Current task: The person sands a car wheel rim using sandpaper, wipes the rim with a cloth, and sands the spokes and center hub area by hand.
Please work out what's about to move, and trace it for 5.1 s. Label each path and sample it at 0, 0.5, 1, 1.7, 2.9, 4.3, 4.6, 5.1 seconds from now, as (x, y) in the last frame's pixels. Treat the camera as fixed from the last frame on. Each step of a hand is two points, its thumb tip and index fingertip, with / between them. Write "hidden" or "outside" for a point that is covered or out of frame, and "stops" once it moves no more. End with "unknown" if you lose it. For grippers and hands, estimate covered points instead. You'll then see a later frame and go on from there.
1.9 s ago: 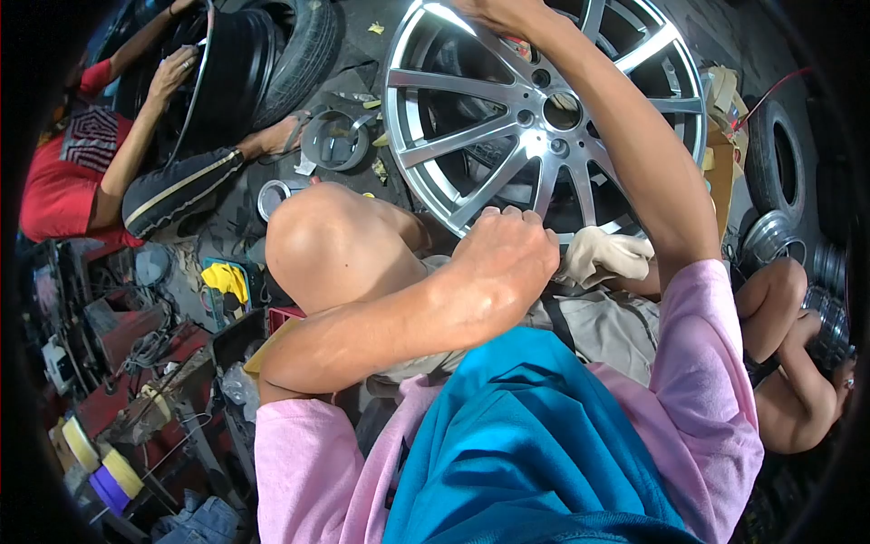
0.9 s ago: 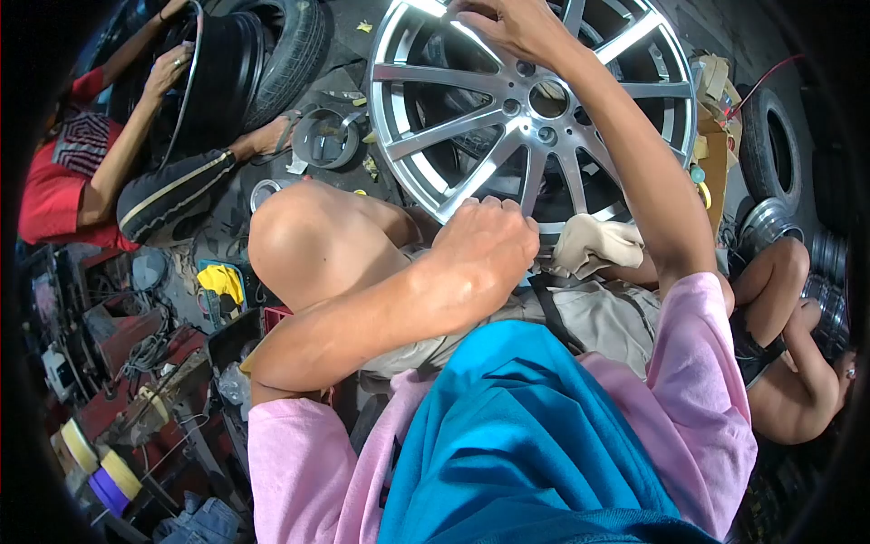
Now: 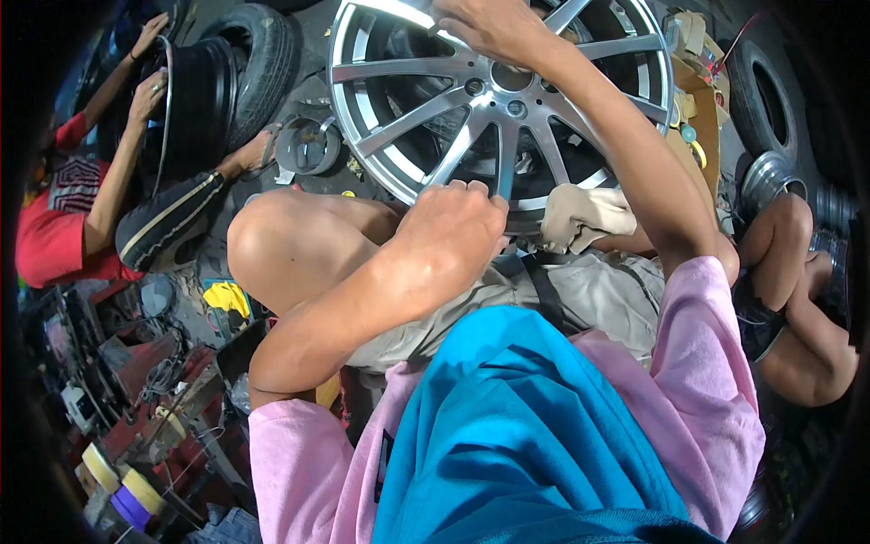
small folded sandpaper piece with yellow backing: hidden (431, 27) (505, 94) (584, 196) (604, 240) (599, 234) (597, 234) (605, 232)
long beige wiping cloth: hidden hidden (485, 242) (485, 242) (474, 253) (432, 140) stops
left hand: (500, 246)/(491, 218) (502, 246)/(494, 217) (615, 285)/(613, 257) (537, 205)/(525, 190) (469, 259)/(463, 256) (452, 50)/(449, 43) (452, 48)/(450, 41) (448, 48)/(442, 44)
right hand: (442, 25)/(444, 17) (439, 26)/(443, 15) (504, 41)/(508, 27) (585, 217)/(594, 190) (595, 263)/(606, 245) (594, 255)/(600, 231) (592, 254)/(599, 232) (595, 253)/(599, 222)

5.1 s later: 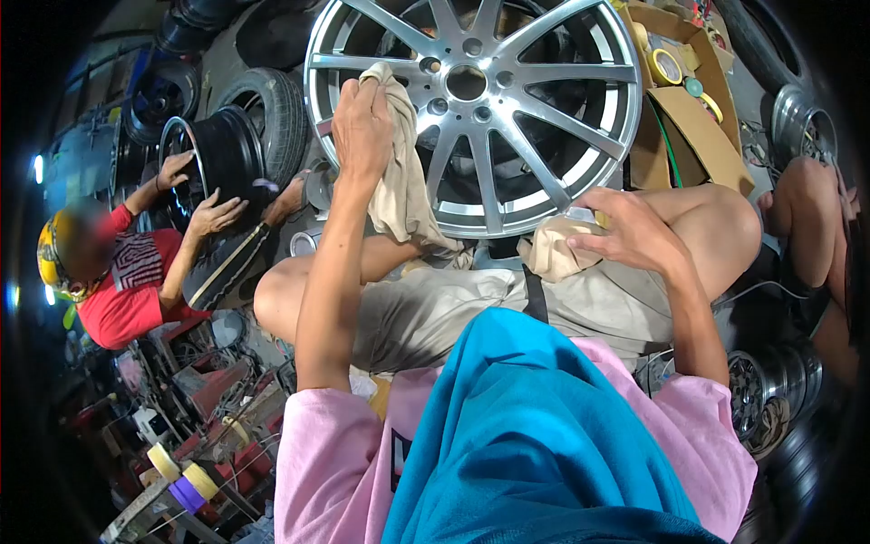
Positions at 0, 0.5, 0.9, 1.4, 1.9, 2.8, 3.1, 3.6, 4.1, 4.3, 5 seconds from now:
left hand: (385, 88)/(382, 85) (394, 81)/(393, 75) (397, 79)/(395, 72) (395, 84)/(395, 76) (395, 87)/(395, 85) (391, 83)/(393, 77) (387, 82)/(390, 79) (387, 82)/(392, 71) (354, 94)/(376, 98) (340, 87)/(365, 94) (413, 94)/(400, 97)

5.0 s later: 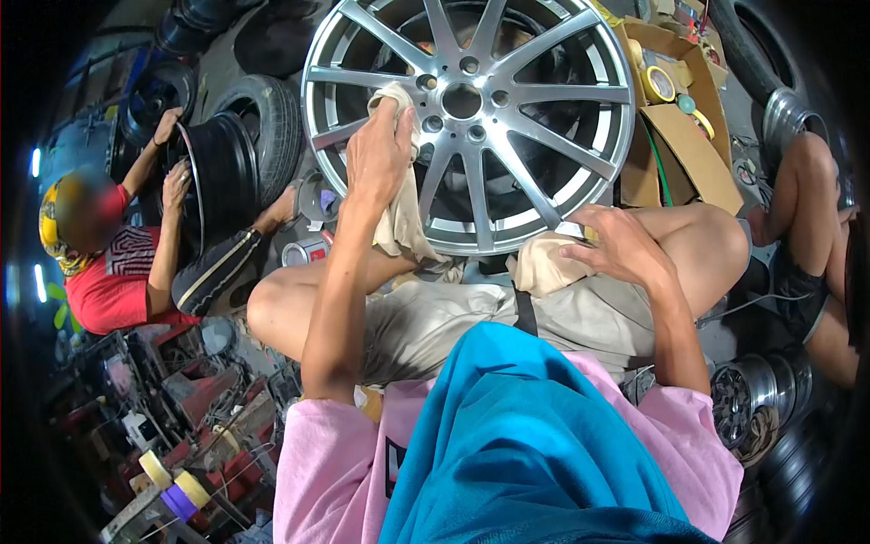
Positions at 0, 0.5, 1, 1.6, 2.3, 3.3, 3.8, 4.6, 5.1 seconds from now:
small folded sandpaper piece with yellow backing: (575, 230) (577, 232) (578, 234) (578, 235) (581, 233) (634, 149) (636, 126) (587, 64) (502, 94)
long beige wiping cloth: (404, 188) (408, 190) (407, 194) (407, 195) (404, 198) (470, 268) (470, 268) hidden hidden
left hand: (410, 113)/(397, 115) (418, 114)/(402, 117) (418, 109)/(402, 115) (420, 106)/(406, 111) (416, 107)/(402, 112) (396, 185)/(375, 169) (418, 168)/(407, 161) (448, 227)/(430, 213) (436, 290)/(439, 266)
right hand: (569, 253)/(576, 223) (571, 253)/(577, 223) (573, 256)/(577, 226) (572, 258)/(576, 227) (568, 257)/(576, 227) (612, 148)/(628, 154) (614, 121)/(625, 131) (588, 67)/(588, 69) (502, 96)/(507, 89)

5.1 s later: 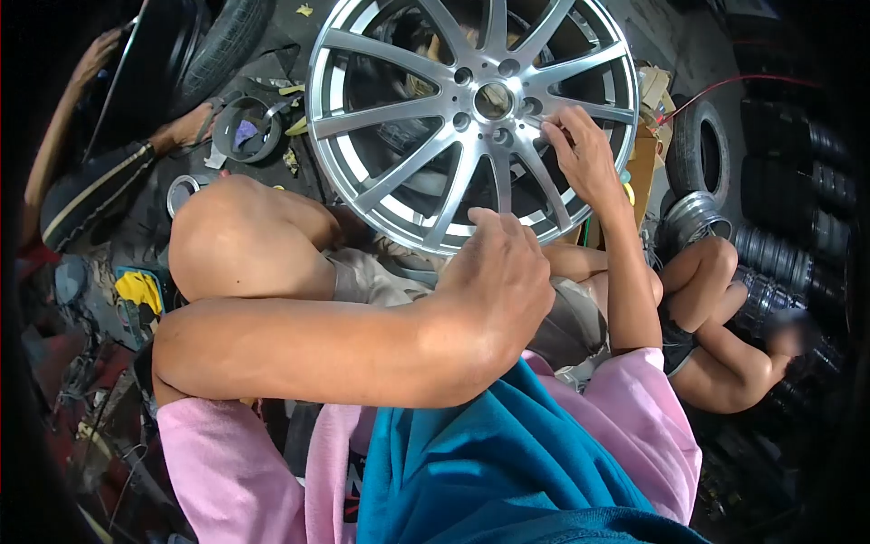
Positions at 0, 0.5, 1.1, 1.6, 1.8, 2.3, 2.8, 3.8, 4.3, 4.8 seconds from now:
small folded sandpaper piece with yellow backing: (549, 125) (542, 136) (541, 133) (519, 89) (507, 88) (554, 116) (559, 130) (544, 78) (540, 42) outside
left hand: (480, 301)/(489, 277) (475, 311)/(483, 282) (460, 307)/(474, 277) (478, 309)/(481, 286) (480, 306)/(481, 278) (470, 295)/(472, 275) (495, 208)/(478, 174) (500, 111)/(487, 99) (515, 219)/(490, 208) (481, 231)/(485, 212)
right hand: (550, 128)/(554, 123) (541, 145)/(546, 134) (543, 142)/(546, 130) (536, 112)/(524, 102) (518, 106)/(512, 105) (549, 129)/(542, 110) (561, 134)/(560, 123) (552, 103)/(547, 87) (542, 49)/(542, 43) outside

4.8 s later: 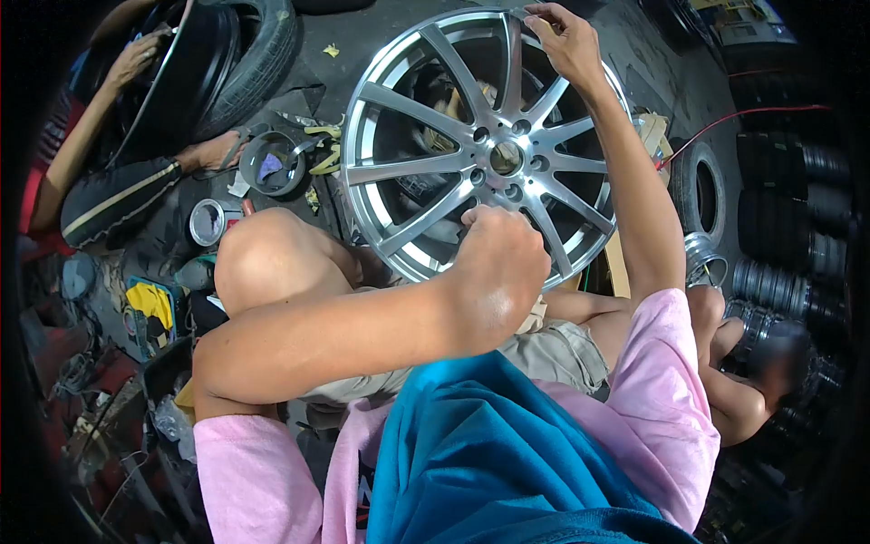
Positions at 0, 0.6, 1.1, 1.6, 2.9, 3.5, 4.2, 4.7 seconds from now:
small folded sandpaper piece with yellow backing: (523, 16) (513, 14) (514, 14) (515, 20) (525, 77) (523, 100) (508, 137) (489, 137)
left hand: (498, 279)/(501, 263) (501, 284)/(492, 280) (496, 288)/(488, 280) (498, 292)/(489, 284) (489, 301)/(486, 285) (501, 298)/(501, 283) (482, 297)/(483, 287) (483, 297)/(488, 282)
right hand: (533, 16)/(532, 9) (525, 15)/(521, 10) (526, 16)/(524, 10) (525, 22)/(524, 20) (529, 79)/(527, 68) (524, 102)/(522, 94) (512, 127)/(515, 118) (492, 122)/(500, 120)

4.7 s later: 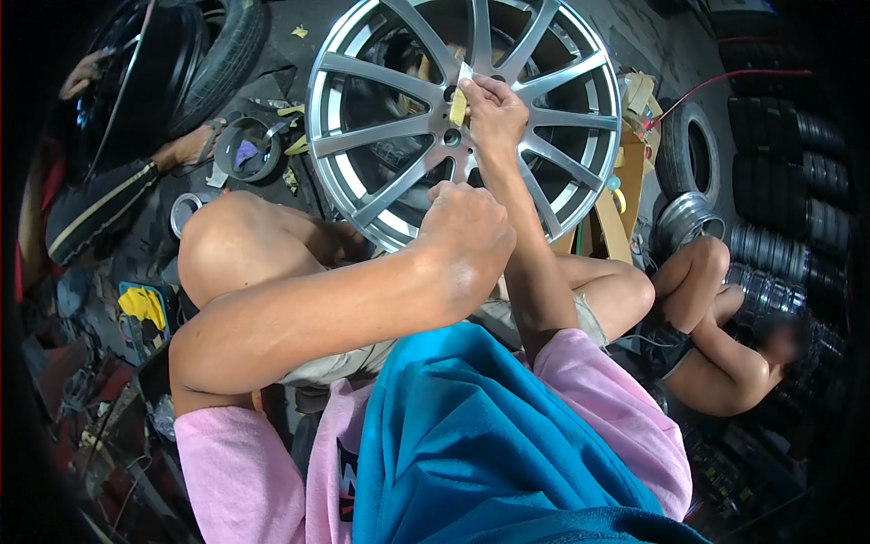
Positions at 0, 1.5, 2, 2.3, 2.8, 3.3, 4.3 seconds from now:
small folded sandpaper piece with yellow backing: (461, 95) (478, 86) (446, 75) (442, 73) (439, 64) (429, 54) (395, 20)
right hand: (463, 79)/(472, 78) (481, 82)/(486, 74) (451, 63)/(459, 59) (448, 59)/(455, 55) (442, 47)/(452, 41) (434, 36)/(446, 28) (397, 1)/(409, 1)

